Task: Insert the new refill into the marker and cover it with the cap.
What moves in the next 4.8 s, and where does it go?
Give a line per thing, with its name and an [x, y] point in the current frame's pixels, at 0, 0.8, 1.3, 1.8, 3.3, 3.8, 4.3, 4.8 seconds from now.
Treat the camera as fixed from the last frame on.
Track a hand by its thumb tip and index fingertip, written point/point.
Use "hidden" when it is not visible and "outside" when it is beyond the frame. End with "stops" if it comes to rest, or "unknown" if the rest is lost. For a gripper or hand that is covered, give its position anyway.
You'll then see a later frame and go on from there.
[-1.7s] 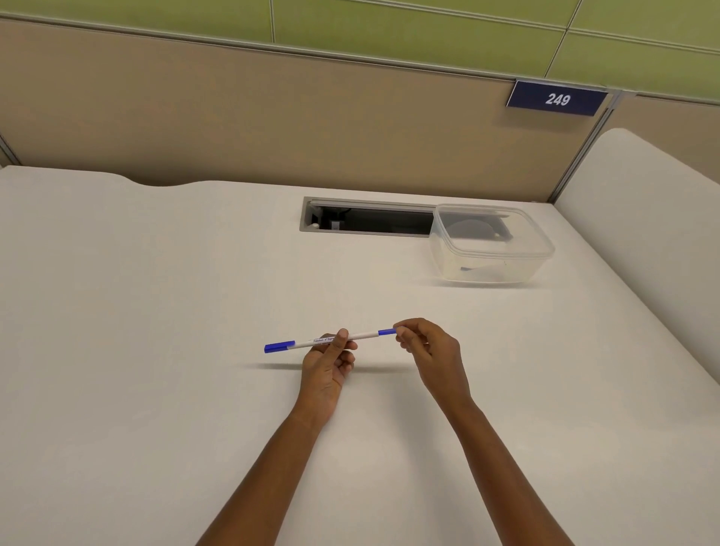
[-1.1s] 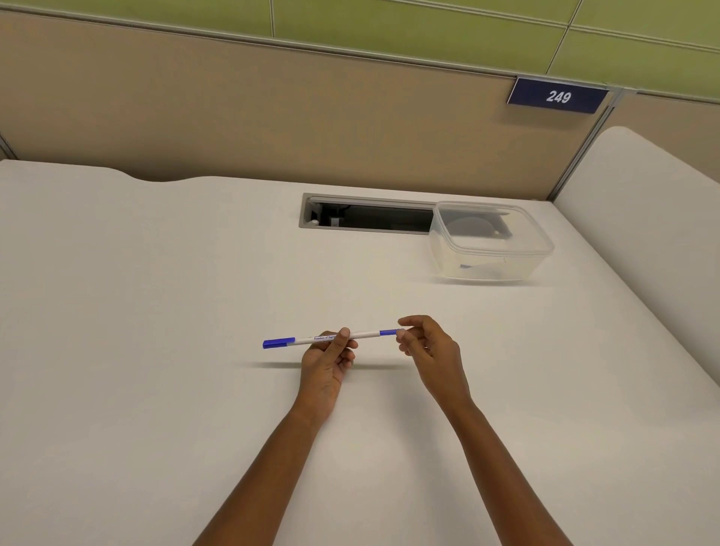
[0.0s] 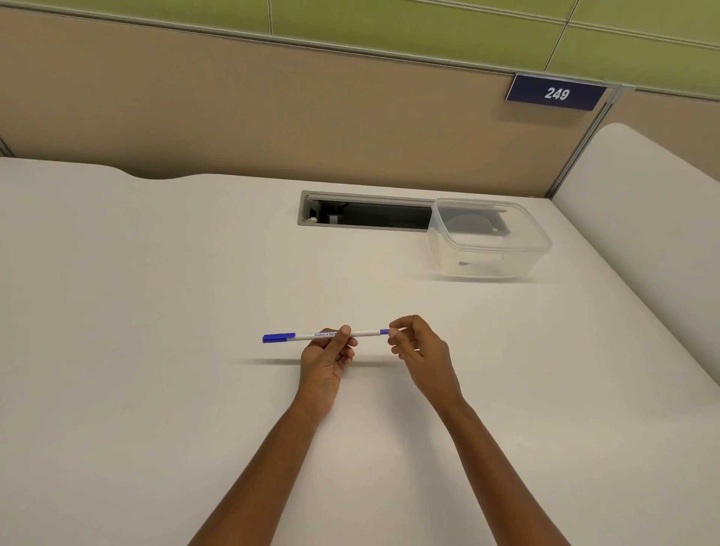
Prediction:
left hand: [346, 329]/[347, 333] [348, 330]/[349, 335] [350, 331]/[351, 337] [349, 331]/[349, 337] [361, 336]/[366, 340] stops
right hand: [392, 327]/[389, 331] [391, 326]/[384, 340] [392, 325]/[385, 345] [391, 328]/[388, 354] [382, 342]/[377, 349] [375, 337]/[383, 365] [380, 341]/[376, 357] [381, 336]/[376, 361]

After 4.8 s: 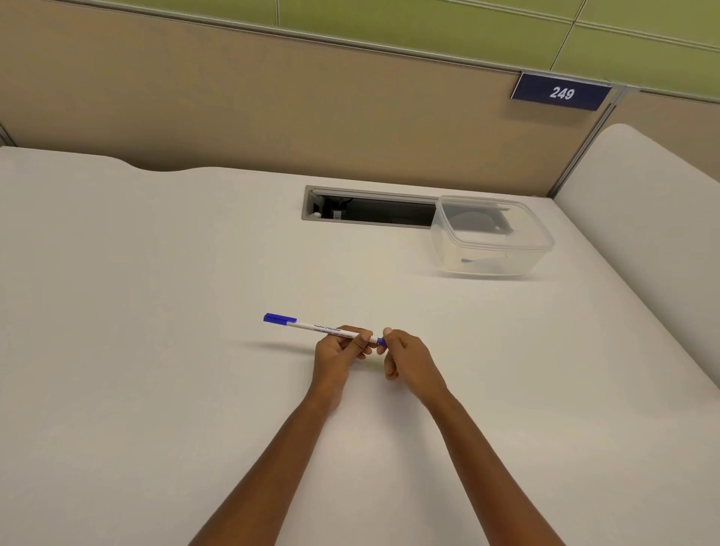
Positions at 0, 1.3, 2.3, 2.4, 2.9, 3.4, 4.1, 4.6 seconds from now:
right hand: [385, 330]/[380, 355] [399, 330]/[386, 349] [379, 340]/[387, 363] [380, 337]/[385, 363] [380, 356]/[379, 350] [378, 344]/[375, 355] [389, 331]/[379, 350] [378, 336]/[375, 334]

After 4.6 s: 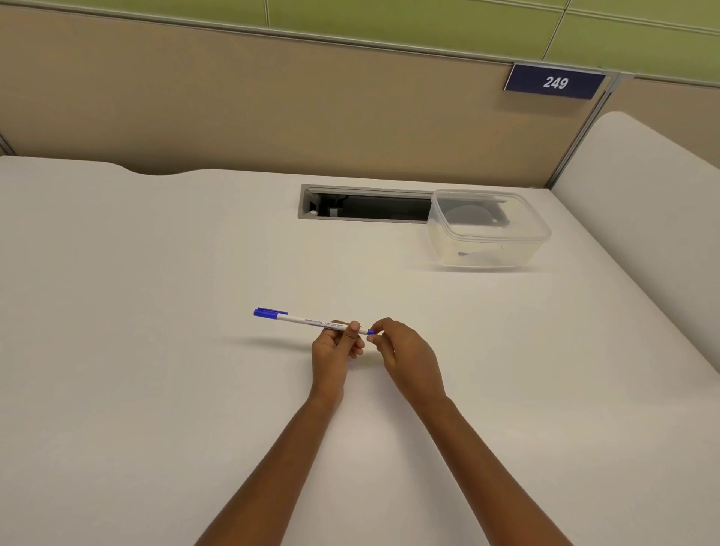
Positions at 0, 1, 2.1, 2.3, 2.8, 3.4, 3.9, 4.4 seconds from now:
white marker with blue cap: [318, 323] [318, 321] [322, 319] [324, 319] [351, 318] [388, 287] [382, 275] [377, 278]
left hand: [354, 323]/[360, 330] [355, 325]/[359, 332] [362, 330]/[365, 338] [365, 330]/[367, 341] [375, 338]/[386, 326] [344, 315]/[348, 320] [325, 298]/[317, 275] [324, 298]/[316, 274]
right hand: [374, 331]/[372, 329] [380, 326]/[369, 346] [373, 339]/[376, 355] [372, 335]/[375, 358] [353, 319]/[353, 319] [389, 279]/[388, 281] [382, 273]/[384, 275] [379, 280]/[381, 282]

